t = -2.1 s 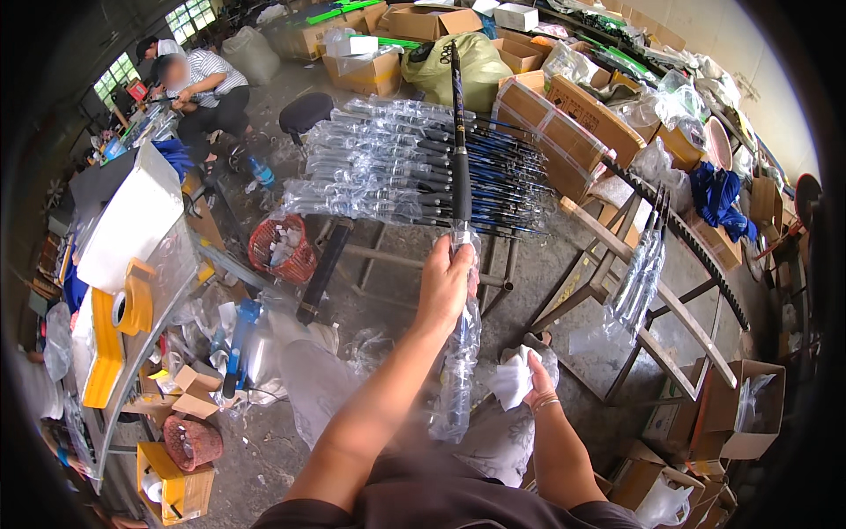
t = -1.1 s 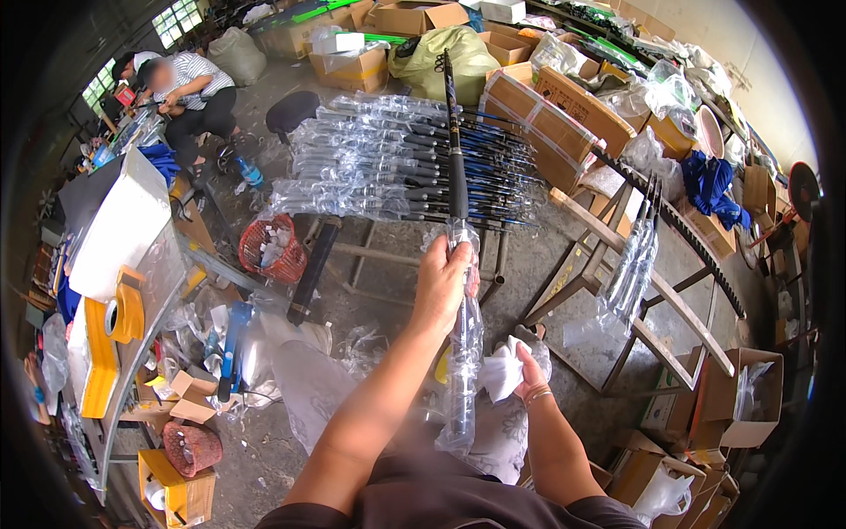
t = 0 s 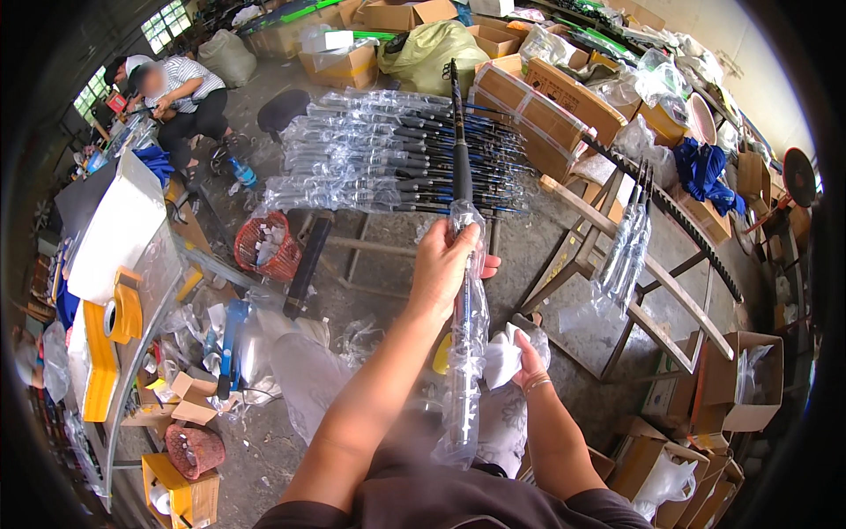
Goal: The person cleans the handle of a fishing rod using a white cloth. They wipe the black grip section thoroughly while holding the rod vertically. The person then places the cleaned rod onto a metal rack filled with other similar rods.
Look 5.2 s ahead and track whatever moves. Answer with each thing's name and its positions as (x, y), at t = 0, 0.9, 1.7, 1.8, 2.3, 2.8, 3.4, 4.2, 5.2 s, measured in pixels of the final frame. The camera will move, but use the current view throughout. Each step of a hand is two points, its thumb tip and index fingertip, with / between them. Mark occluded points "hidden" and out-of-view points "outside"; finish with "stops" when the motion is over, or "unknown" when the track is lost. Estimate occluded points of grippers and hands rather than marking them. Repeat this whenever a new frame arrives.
black and blue fishing rod with plastic-wrapped handle: (464, 214) hidden (462, 215) (461, 215) (458, 214) (457, 216) (456, 217) (442, 228) (431, 268)
white cloth: (500, 358) hidden (500, 358) (499, 357) (499, 358) (500, 359) (500, 360) (506, 359) (452, 320)

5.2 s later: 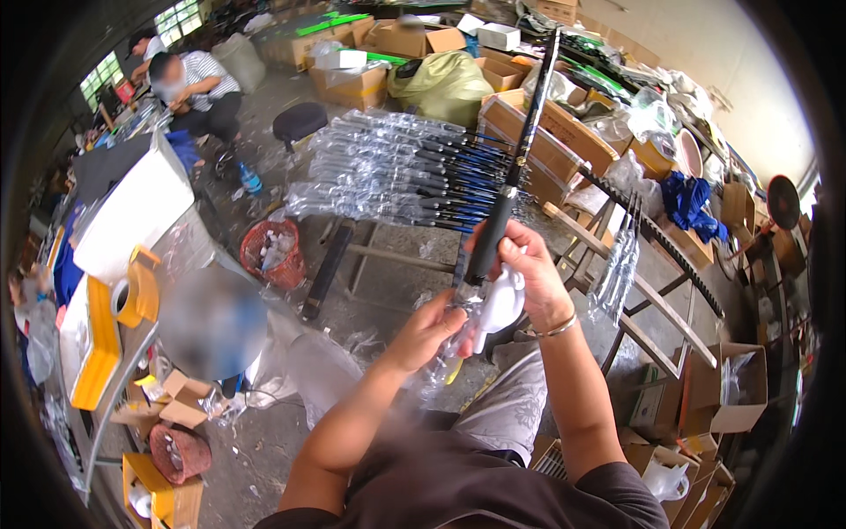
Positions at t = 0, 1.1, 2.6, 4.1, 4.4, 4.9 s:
black and blue fishing rod with plastic-wrapped handle: (481, 262) (498, 271) (494, 273) (491, 279) (488, 281) (478, 278)
white cloth: (501, 302) (525, 285) (521, 286) (521, 258) (520, 261) (507, 277)
left hand: (466, 312)/(476, 301) (480, 315)/(481, 319) (481, 316)/(476, 320) (469, 324)/(477, 329) (458, 322)/(473, 340) (451, 316)/(467, 343)
right hand: (505, 242)/(483, 232) (539, 227)/(506, 213) (526, 228)/(503, 217) (523, 223)/(530, 229) (525, 225)/(531, 231) (523, 234)/(515, 235)

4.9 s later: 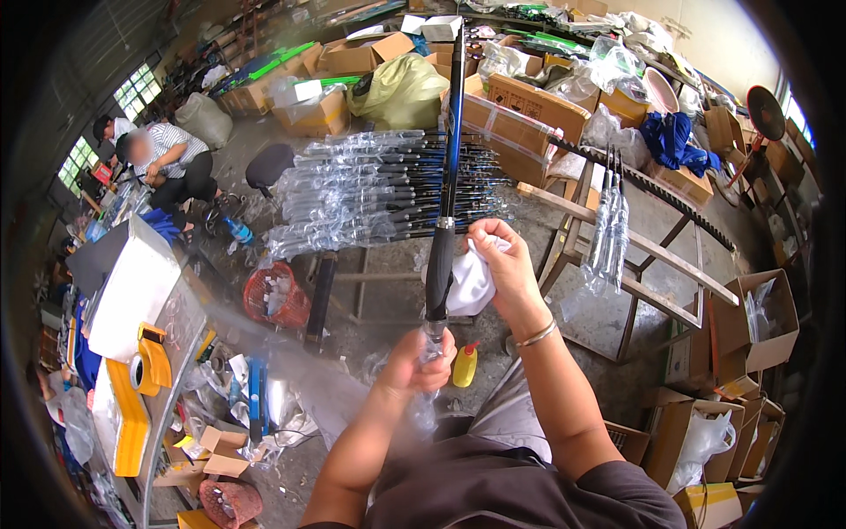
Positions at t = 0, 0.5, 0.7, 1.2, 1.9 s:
white cloth: (471, 279) (477, 268) (478, 269) (483, 273) (486, 263)
left hand: (417, 333)/(443, 355) (429, 327)/(453, 345) (430, 329)/(455, 343) (437, 330)/(456, 344) (431, 332)/(448, 345)
right hand: (476, 231)/(470, 233) (470, 208)/(451, 218) (471, 212)/(454, 221) (471, 219)/(456, 228) (472, 244)/(476, 228)

